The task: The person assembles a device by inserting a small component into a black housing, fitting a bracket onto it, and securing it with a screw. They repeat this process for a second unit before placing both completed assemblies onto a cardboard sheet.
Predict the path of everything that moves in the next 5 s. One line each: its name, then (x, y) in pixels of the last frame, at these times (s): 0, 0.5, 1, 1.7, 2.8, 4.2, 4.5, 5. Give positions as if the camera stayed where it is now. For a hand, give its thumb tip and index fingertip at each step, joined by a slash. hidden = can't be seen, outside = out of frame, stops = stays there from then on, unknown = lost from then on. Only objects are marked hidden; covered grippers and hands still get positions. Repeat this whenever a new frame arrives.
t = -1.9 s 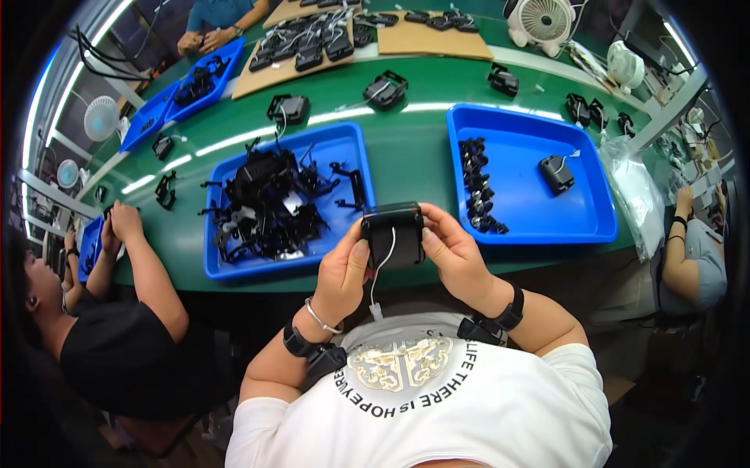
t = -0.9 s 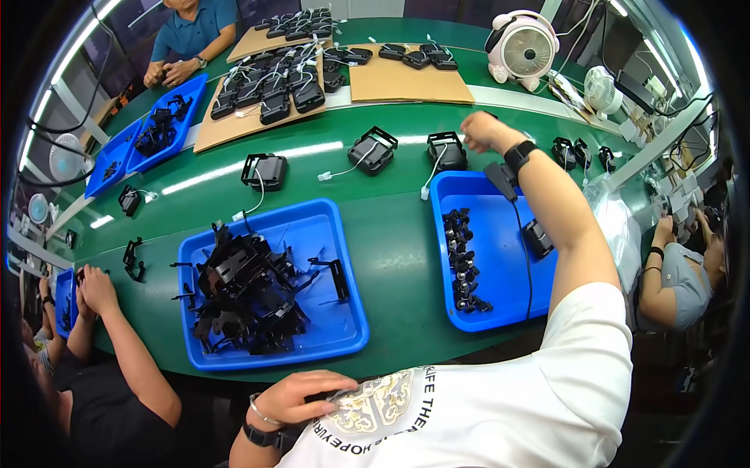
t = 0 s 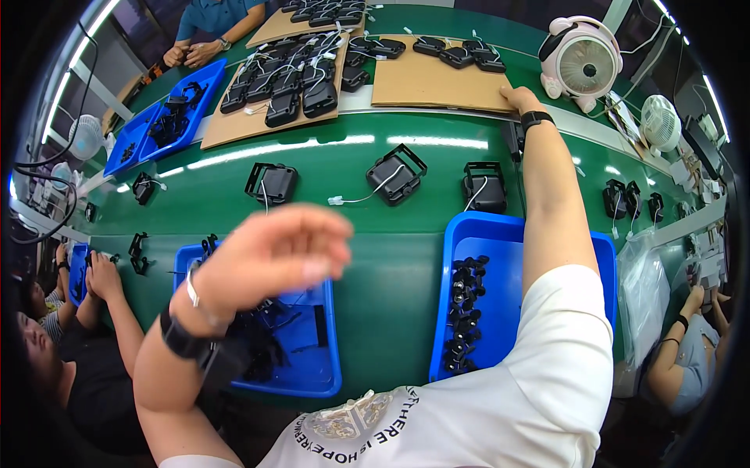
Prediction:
brown cardboard sheet: (439, 77) (435, 83) (435, 92) (431, 97) (441, 98) (551, 283) (560, 308) (559, 306)
black housing with white wire: (477, 48) (477, 48) (476, 60) (482, 69) (494, 58) (613, 199) (618, 230) (614, 224)
left hand: (323, 274)/(344, 229) (369, 103)/(355, 106) (373, 109)/(371, 112) (355, 109)/(356, 113) (371, 110)/(370, 115) (493, 369)/(486, 365) (507, 394)/(501, 389) (510, 396)/(497, 385)
right hand: (497, 91)/(508, 98) (494, 94)/(509, 109) (503, 105)/(521, 127) (504, 117)/(512, 133) (518, 94)/(521, 106) (629, 256)/(618, 259) (630, 280)/(622, 284) (634, 275)/(628, 274)

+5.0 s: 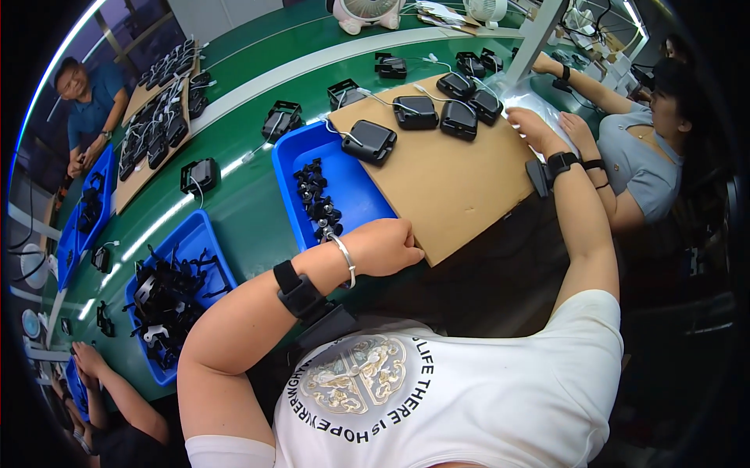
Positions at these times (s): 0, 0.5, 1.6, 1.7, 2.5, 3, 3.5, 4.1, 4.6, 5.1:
black housing with white wire: (456, 85) (456, 87) (260, 345) (255, 352) (247, 349) (268, 348) (270, 351) (231, 335) (241, 329) (243, 333)
black U-shaped bracket: (220, 273) (220, 273) (220, 273) (220, 273) (262, 397) (276, 373) (284, 365) (239, 354) (253, 353) (258, 363)
left hand: (420, 257)/(404, 255) (418, 274)/(406, 258) (251, 357)/(243, 316) (243, 364)/(237, 325) (223, 359)/(223, 333) (248, 357)/(249, 336) (248, 356)/(249, 337) (226, 351)/(214, 322) (235, 345)/(217, 316) (240, 351)/(224, 318)
right hand: (504, 111)/(503, 117) (452, 82)/(468, 61) (258, 323)/(226, 293) (249, 319)/(221, 289) (251, 368)/(269, 369) (263, 350)/(265, 343) (275, 352)/(275, 337) (253, 355)/(263, 336) (345, 209)/(343, 198) (351, 211)/(348, 198)

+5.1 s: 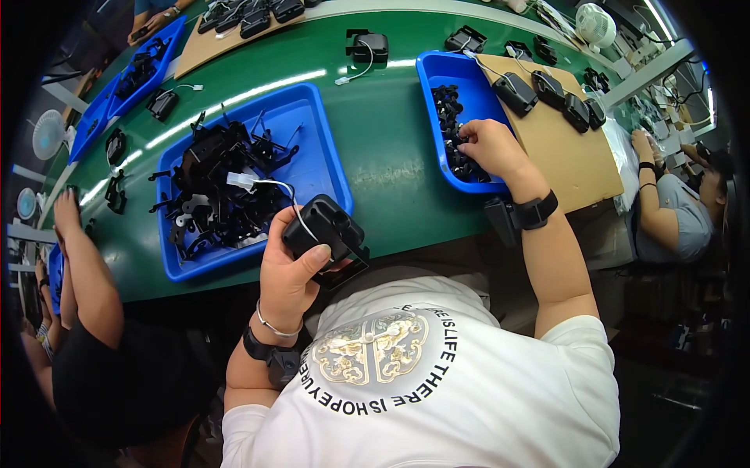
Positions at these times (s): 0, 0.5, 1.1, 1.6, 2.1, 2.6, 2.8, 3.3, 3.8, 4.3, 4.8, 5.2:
black housing with white wire: (319, 233) (319, 234) (323, 245) (328, 243) (328, 248) (326, 244) (329, 245) (333, 241) (334, 244) (346, 244) (325, 231) (322, 227)
black U-shaped bracket: (346, 270) (341, 271) (344, 278) (350, 273) (349, 283) (346, 281) (348, 283) (353, 277) (355, 276) (369, 271) (354, 247) (350, 239)
black knob screw: (462, 139) (412, 193) (359, 231) (366, 229) (363, 229) (360, 232) (367, 232) (367, 227) (372, 230) (375, 236) (330, 222) (322, 218)
left hand: (327, 249)/(307, 208) (328, 250)/(306, 207) (338, 259)/(312, 216) (343, 253)/(316, 213) (350, 257)/(317, 215) (347, 254)/(319, 217) (348, 255)/(319, 217) (351, 253)/(324, 217) (358, 256)/(330, 220) (364, 265)/(343, 228) (348, 245)/(325, 217) (342, 240)/(316, 217)
right hand: (464, 146)/(463, 134) (423, 193)/(414, 177) (369, 240)/(362, 220) (372, 238)/(369, 221) (367, 236)/(370, 223) (369, 225)/(372, 230) (369, 235)/(371, 220) (371, 231)/(380, 223) (370, 227)/(381, 219) (367, 224)/(375, 216) (366, 292)/(338, 214) (363, 289)/(328, 218)

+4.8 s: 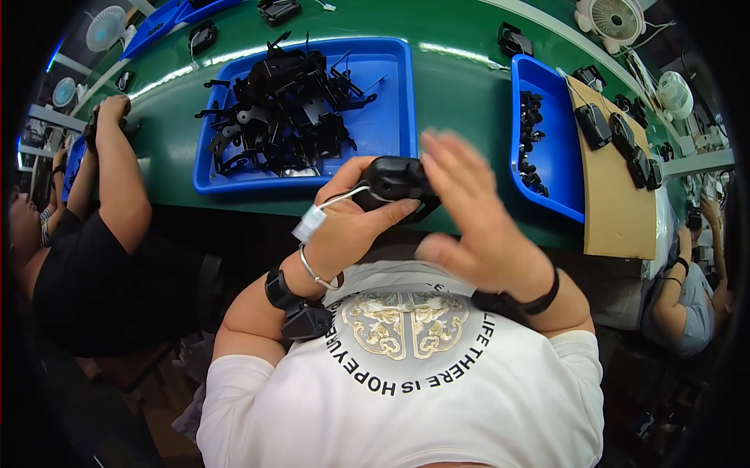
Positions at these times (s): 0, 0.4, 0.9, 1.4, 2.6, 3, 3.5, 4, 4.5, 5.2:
black housing with white wire: (393, 185) (390, 180) (387, 179) (388, 183) (392, 194) (421, 201) (388, 199) (396, 193) (399, 190) (406, 196)
black U-shaped bracket: (424, 208) (423, 199) (423, 193) (421, 202) (411, 240) (435, 240) (420, 220) (416, 169) (405, 145) (414, 152)
black knob screw: (412, 173) (405, 167) (397, 167) (404, 170) (392, 187) hidden hidden hidden hidden hidden
black knob screw: hidden hidden hidden hidden hidden (533, 135) (549, 153) (434, 241) (456, 212) (447, 206)
left hand: (412, 207)/(397, 170) (406, 199)/(386, 168) (404, 199)/(386, 167) (402, 203)/(386, 170) (401, 221)/(393, 182) (428, 237)/(422, 170) (400, 210)/(394, 161) (402, 191)/(393, 152) (390, 188)/(403, 164) (401, 197)/(402, 167)
right hand: (424, 257)/(423, 168) (421, 254)/(409, 169) (422, 237)/(418, 158) (429, 253)/(415, 176) (534, 138)/(540, 115) (546, 144)/(538, 137) (546, 153)/(549, 149) (446, 242)/(436, 218) (455, 224)/(462, 200) (439, 218)/(455, 204)

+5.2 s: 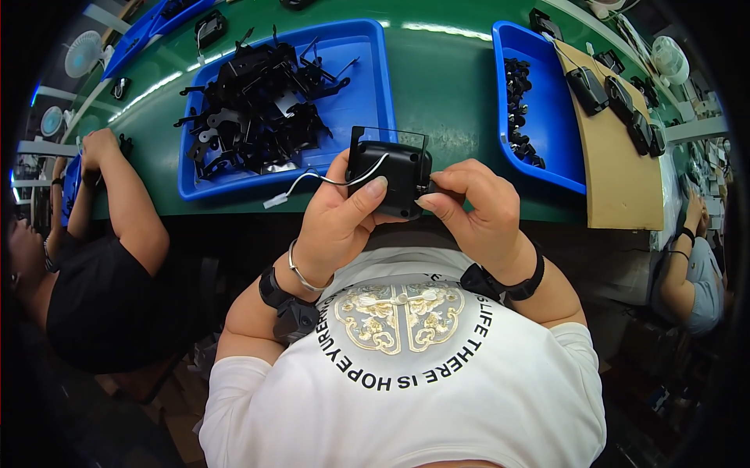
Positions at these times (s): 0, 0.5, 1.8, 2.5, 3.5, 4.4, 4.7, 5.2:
black housing with white wire: (387, 179) (384, 178) (379, 175) (380, 176) (374, 178) (378, 196) (381, 186) (388, 186)
black U-shaped bracket: (390, 132) (384, 134) (379, 138) (379, 137) (373, 137) (370, 181) (373, 168) (382, 174)
black knob screw: (431, 186) (428, 184) (423, 183) (423, 183) (417, 184) (416, 191) (431, 185) (428, 175)
left hand: (380, 181)/(381, 149) (381, 183)/(373, 149) (379, 186)/(366, 151) (380, 187)/(370, 151) (371, 186)/(360, 151) (390, 218)/(378, 170) (393, 207)/(378, 157) (396, 205)/(380, 153)
right hand: (424, 199)/(439, 183) (431, 170)/(431, 172) (420, 178)/(423, 166) (423, 188)/(430, 185) (415, 182)/(419, 166) (418, 194)/(426, 184) (435, 186)/(438, 187) (428, 177)/(435, 172)

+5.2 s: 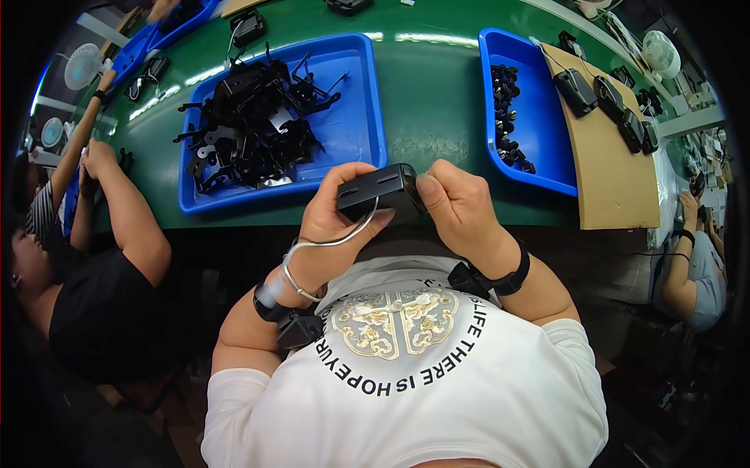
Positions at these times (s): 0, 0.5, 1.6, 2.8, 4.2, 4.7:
black housing with white wire: (380, 197) (384, 195) (372, 186) (377, 195) (363, 176) (362, 173)
black U-shaped bracket: (374, 185) (377, 182) (360, 176) (360, 161) (343, 168) (342, 165)
black knob screw: (418, 185) (429, 191) (417, 176) (419, 178) (406, 158) (402, 154)
left hand: (388, 215)/(371, 165) (392, 216)/(379, 170) (384, 201)/(357, 161) (384, 202)/(369, 167) (381, 190)/(343, 157) (376, 185)/(338, 155)
right hand: (418, 187)/(425, 181) (426, 178)/(427, 186) (429, 184)/(418, 154) (426, 181)/(426, 176) (412, 218)/(409, 151) (409, 203)/(404, 141)

